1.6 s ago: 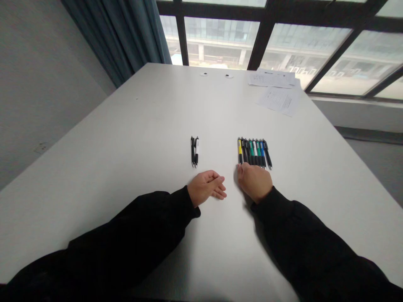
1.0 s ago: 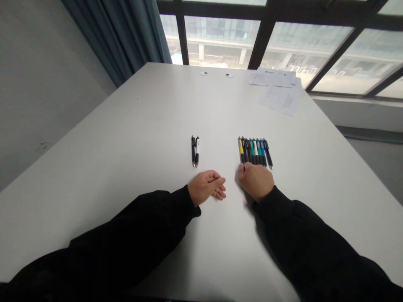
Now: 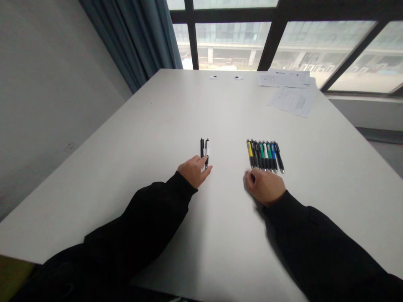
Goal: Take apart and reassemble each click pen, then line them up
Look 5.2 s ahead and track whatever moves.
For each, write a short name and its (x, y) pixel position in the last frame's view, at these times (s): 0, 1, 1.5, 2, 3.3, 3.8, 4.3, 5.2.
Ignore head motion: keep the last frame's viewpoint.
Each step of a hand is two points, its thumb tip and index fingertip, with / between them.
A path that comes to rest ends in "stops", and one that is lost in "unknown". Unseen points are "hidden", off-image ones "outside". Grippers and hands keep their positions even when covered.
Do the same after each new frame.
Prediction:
white click pen with black grip: (207, 153) (235, 174) (236, 168) (236, 168) (244, 185) (220, 183) (214, 189) (218, 188)
left hand: (210, 166)/(206, 158) (219, 173)/(213, 169) (217, 167)/(214, 164) (218, 166)/(214, 166) (232, 196)/(232, 198) (239, 196)/(230, 188) (235, 190)/(221, 201) (238, 191)/(233, 201)
right hand: (249, 172)/(255, 180) (256, 180)/(251, 176) (258, 175)/(259, 172) (260, 173)/(259, 172) (263, 170)/(262, 182) (242, 190)/(243, 205) (236, 197)/(237, 207) (243, 188)/(243, 195)

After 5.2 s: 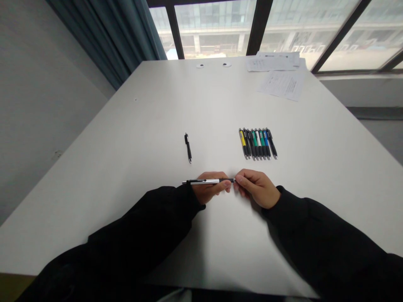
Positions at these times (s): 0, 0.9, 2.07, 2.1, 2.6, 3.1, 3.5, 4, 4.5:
white click pen with black grip: (210, 181) (209, 182) (202, 170) (202, 170) (202, 170) (202, 170) (201, 171) (199, 169) (197, 167)
left hand: (232, 181)/(228, 192) (231, 181)/(228, 191) (224, 170)/(227, 173) (224, 170)/(227, 173) (224, 170)/(227, 173) (223, 169)/(227, 173) (223, 171)/(229, 174) (221, 170)/(224, 175) (219, 169)/(221, 173)
right hand: (236, 178)/(237, 185) (235, 185)/(236, 179) (241, 179)/(235, 178) (241, 179)/(235, 178) (243, 179)/(235, 177) (241, 177)/(234, 175) (238, 179)/(235, 170) (243, 180)/(241, 181) (246, 181)/(243, 181)

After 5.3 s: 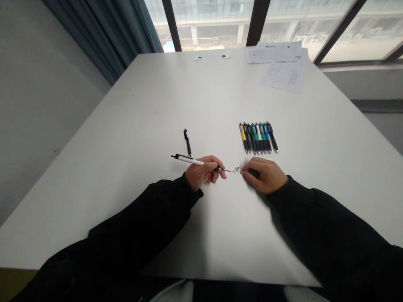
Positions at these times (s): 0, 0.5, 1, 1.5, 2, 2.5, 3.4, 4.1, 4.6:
white click pen with black grip: (196, 162) (196, 162) (196, 162) (194, 160) (194, 159) (194, 160) (195, 160) (212, 171) (236, 174)
thin ink refill: (227, 170) (228, 170) (234, 170) (237, 174) (237, 173) (238, 172) stops
left hand: (218, 164)/(221, 168) (219, 164)/(222, 168) (217, 162)/(221, 167) (215, 161)/(219, 166) (215, 162)/(219, 167) (215, 161)/(219, 167) (215, 161)/(219, 167) (230, 180)/(225, 177) (220, 175)/(221, 172)
right hand: (244, 173)/(244, 173) (245, 173)/(244, 173) (248, 175)/(248, 177) (250, 178)/(249, 174) (251, 175)/(251, 175) (252, 174)/(251, 175) (252, 174)/(252, 175) (235, 187)/(236, 188) (258, 178)/(258, 179)

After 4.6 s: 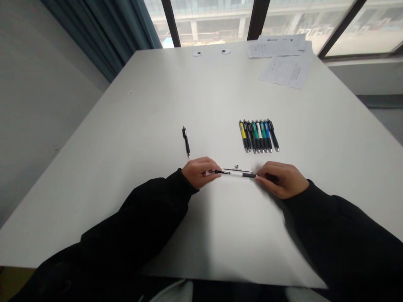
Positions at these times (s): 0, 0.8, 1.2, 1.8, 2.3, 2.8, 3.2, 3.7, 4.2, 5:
white click pen with black grip: (236, 174) (236, 171) (236, 171) (237, 172) (237, 172) (236, 171) (238, 183) (230, 191) (226, 197) (224, 202)
thin ink refill: (238, 170) (238, 170) (238, 170) (238, 170) (238, 170) (238, 170) (238, 170) (238, 170) (245, 164) (257, 170)
left hand: (220, 175)/(220, 172) (217, 172)/(222, 171) (217, 172)/(219, 172) (217, 171)/(217, 173) (217, 172)/(216, 173) (216, 171)/(217, 170) (222, 167)/(223, 172) (238, 189)/(237, 188) (231, 197)/(229, 195) (231, 202)/(229, 200)
right hand: (259, 178)/(259, 179) (259, 176)/(259, 175) (261, 175)/(260, 174) (261, 176)/(260, 175) (259, 177)/(259, 173) (258, 176)/(256, 173) (258, 177)/(259, 176) (250, 178)/(247, 170) (256, 171)/(256, 171) (271, 158)/(270, 161)

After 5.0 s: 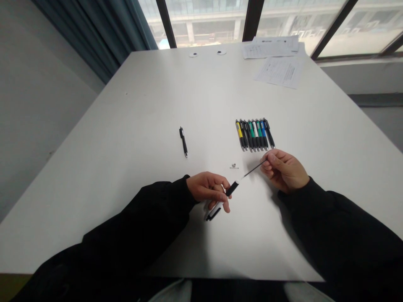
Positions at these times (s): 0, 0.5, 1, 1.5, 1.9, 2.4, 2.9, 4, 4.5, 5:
white click pen with black grip: (222, 200) (226, 197) (226, 197) (228, 194) (227, 193) (225, 195) stops
silver cone pen tip: (234, 165) (234, 165) (234, 165) (234, 165) (234, 165) (234, 165) (234, 165) (234, 165) (234, 165) (247, 168)
small metal pen spring: (234, 169) (234, 169) (234, 169) (234, 169) (241, 170) (249, 172) (247, 173) (245, 179) hidden hidden
thin ink refill: (255, 168) (245, 175) hidden hidden hidden hidden hidden hidden hidden hidden
left hand: (229, 200)/(228, 198) (236, 195)/(231, 194) (237, 199)/(232, 195) (237, 195)/(233, 191) (234, 194)/(232, 191) (235, 196)/(231, 193) (235, 197)/(231, 193) (236, 197)/(232, 195) (234, 191)/(234, 191) (235, 192)/(231, 194)
right hand: (268, 156)/(267, 159) (246, 171)/(250, 176) (244, 176)/(252, 184) (240, 173)/(239, 168) (240, 173)/(238, 173) (255, 173)/(254, 169) (252, 170)/(250, 167) (244, 176)/(249, 180) (238, 173)/(234, 162) (248, 170)/(245, 165)

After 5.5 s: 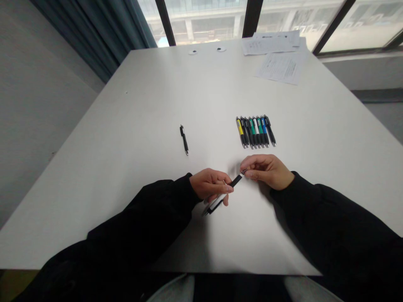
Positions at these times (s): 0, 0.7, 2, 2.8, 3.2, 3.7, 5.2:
white click pen with black grip: (224, 194) (225, 193) (223, 194) (220, 158) (234, 167) (232, 170) (236, 132)
left hand: (236, 190)/(231, 193) (236, 191)/(232, 193) (236, 192)/(230, 193) (219, 156)/(217, 154) (243, 182)/(233, 175) (241, 184)/(229, 175) (226, 161)/(223, 165)
right hand: (245, 175)/(242, 169) (246, 167)/(241, 176) (239, 173)/(255, 185) (242, 165)/(245, 165) (237, 138)/(235, 150) (232, 142)/(234, 153) (238, 147)/(243, 154)

